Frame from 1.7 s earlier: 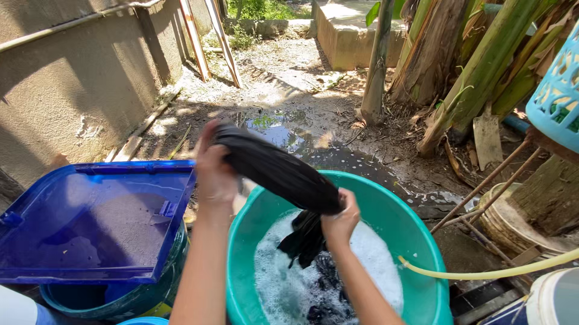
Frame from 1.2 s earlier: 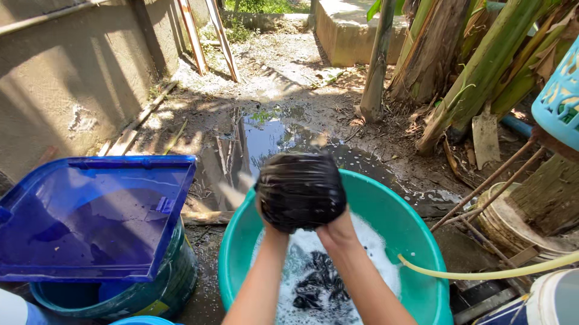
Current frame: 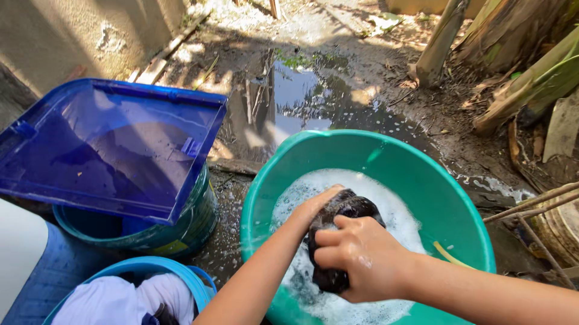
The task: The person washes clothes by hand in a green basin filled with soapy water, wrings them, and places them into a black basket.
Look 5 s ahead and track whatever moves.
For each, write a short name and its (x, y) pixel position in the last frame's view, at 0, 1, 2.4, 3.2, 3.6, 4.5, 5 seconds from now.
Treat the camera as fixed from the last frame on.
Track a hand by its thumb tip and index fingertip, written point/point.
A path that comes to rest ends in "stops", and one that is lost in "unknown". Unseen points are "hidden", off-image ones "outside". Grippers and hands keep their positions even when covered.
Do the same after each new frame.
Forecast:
large black garment: (344, 230) (319, 207) (346, 172) (363, 179) (355, 180) outside outside
left hand: (345, 194)/(346, 200) (293, 196)/(297, 203) (338, 154)/(350, 157) (350, 159)/(368, 167) (345, 161)/(365, 173) outside (348, 235)/(345, 229)
right hand: (336, 280)/(338, 269) (335, 174)/(335, 182) (371, 177)/(341, 178) (376, 191)/(368, 163) (369, 173)/(359, 156) outside unknown

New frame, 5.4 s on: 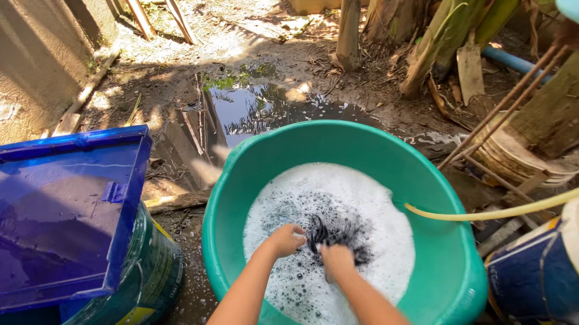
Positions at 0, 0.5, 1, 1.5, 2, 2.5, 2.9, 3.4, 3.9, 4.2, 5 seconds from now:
small black sock-like cloth: (320, 237) (291, 210) (274, 207) (258, 204) (291, 175) outside hidden hidden hidden hidden hidden
black shorts with ribbed waistband: (351, 246) (351, 246) (351, 246) (351, 246) (351, 246) (351, 246) (351, 246) (299, 243) (335, 250) (337, 210) (304, 219)
left hand: (303, 243)/(301, 237) (288, 241)/(284, 226) (264, 245)/(255, 239) (253, 192)/(272, 191) (309, 167)/(328, 168) (454, 211)/(454, 228) (361, 210)/(352, 209) (282, 232)/(284, 232) (321, 256)/(316, 238) (295, 187)/(300, 172) (285, 256)/(290, 230)
right hand: (330, 258)/(329, 251) (274, 173)/(275, 164) (277, 278)/(278, 272) (249, 188)/(254, 182) (294, 153)/(298, 158) (515, 227)/(522, 226) (447, 258)/(453, 244) (306, 278)/(296, 263) (322, 210)/(321, 204) (367, 164)/(357, 156) (308, 275)/(310, 242)

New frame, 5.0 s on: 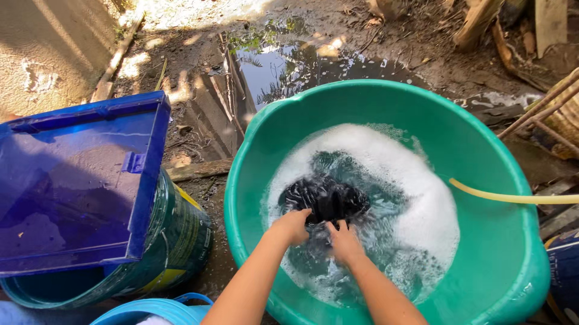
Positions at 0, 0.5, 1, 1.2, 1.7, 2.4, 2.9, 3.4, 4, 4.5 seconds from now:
black shorts with ribbed waistband: (324, 200) (330, 196) (302, 149) (307, 169) (341, 122) (338, 127) (365, 134) (363, 205) outside outside
left hand: (303, 237)/(309, 211) (297, 243)/(283, 181) (245, 130)/(253, 124) (268, 133)/(280, 127) (312, 125)/(299, 70) (288, 87)/(300, 87) (303, 91)/(322, 104) (354, 168)/(372, 184) outside/(522, 202) (389, 207)/(377, 200)
right hand: (325, 258)/(328, 224) (332, 160)/(316, 151) (400, 155)/(387, 163) (372, 148)/(333, 176) (394, 89)/(370, 91) (400, 100)/(331, 109) (417, 98)/(390, 99) (353, 179)/(360, 177) outside outside

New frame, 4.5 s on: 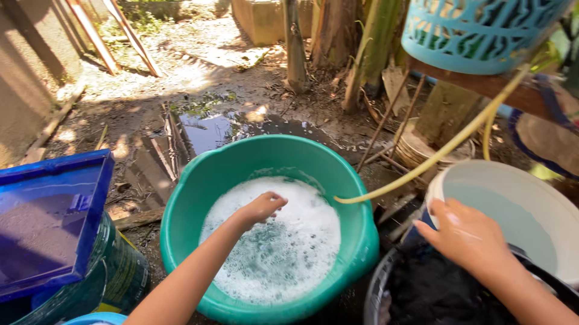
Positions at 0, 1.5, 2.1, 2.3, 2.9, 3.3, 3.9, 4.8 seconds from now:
green plastic basin: (268, 229) (268, 229) (268, 229) (268, 229) (270, 225) (259, 210) (254, 196) (253, 138)
left hand: (289, 202)/(286, 202) (296, 217)/(303, 185) (216, 215)/(217, 204) (248, 264)/(250, 243) outside/(283, 305) (258, 286)/(273, 269) (241, 192)/(252, 178) (237, 82)/(237, 77)
right hand: (411, 231)/(431, 228) (281, 219)/(268, 209) (341, 227)/(327, 205) (350, 289)/(318, 262) (328, 304)/(297, 297) (320, 269)/(291, 253) (300, 179)/(270, 158) (267, 88)/(278, 86)

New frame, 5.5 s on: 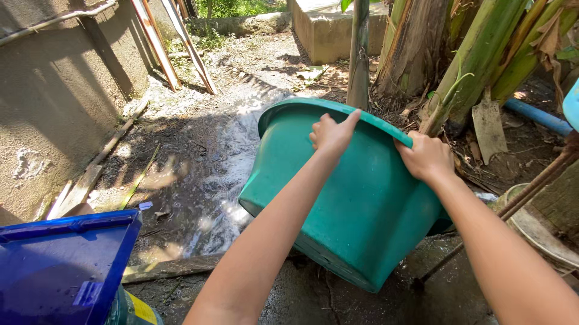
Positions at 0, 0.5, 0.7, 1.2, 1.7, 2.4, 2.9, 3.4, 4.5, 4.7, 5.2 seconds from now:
green plastic basin: (344, 190) (319, 228) (306, 235) (245, 150) (249, 164) (314, 284) (324, 296) stops
yellow garden hose: outside outside outside outside outside outside outside outside (426, 318) outside (425, 316)
left hand: (359, 116)/(325, 118) (297, 122)/(283, 128) (253, 141)/(239, 144) (338, 85)/(307, 55) (350, 127)/(327, 101) outside outside (291, 254)/(299, 266) (265, 292)/(274, 288) (266, 285)/(277, 287) (237, 309)/(248, 304)
right hand: (393, 139)/(409, 148) (418, 233)/(444, 227) (404, 273)/(393, 276) (296, 258)/(285, 254) (275, 260)/(261, 261) (455, 301)/(469, 276) outside outside (271, 304)/(284, 312) outside (286, 292)/(287, 281)

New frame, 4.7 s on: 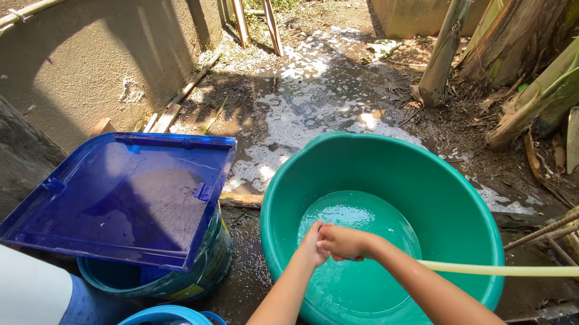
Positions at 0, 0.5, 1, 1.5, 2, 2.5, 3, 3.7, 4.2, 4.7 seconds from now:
yellow garden hose: (470, 269) (469, 263) (478, 272) (493, 236) (489, 253) (476, 251) (442, 259) (393, 255) (388, 248) (392, 238)
left hand: (319, 222)/(328, 225) (289, 236)/(299, 235) (400, 255)/(403, 243) (391, 205)/(369, 195) (394, 231)/(381, 221) (410, 246)/(393, 242) (372, 246)/(368, 238) (382, 240)/(373, 237) (378, 234)/(368, 234) (371, 217)/(365, 214)
right hand: (321, 246)/(326, 248) (341, 227)/(341, 220) (330, 207)/(336, 213) (388, 266)/(389, 259) (357, 235)/(361, 222) (355, 214)/(344, 205) (346, 260)/(344, 245) (330, 252)/(323, 238) (373, 197)/(376, 184) (318, 227)/(316, 210)

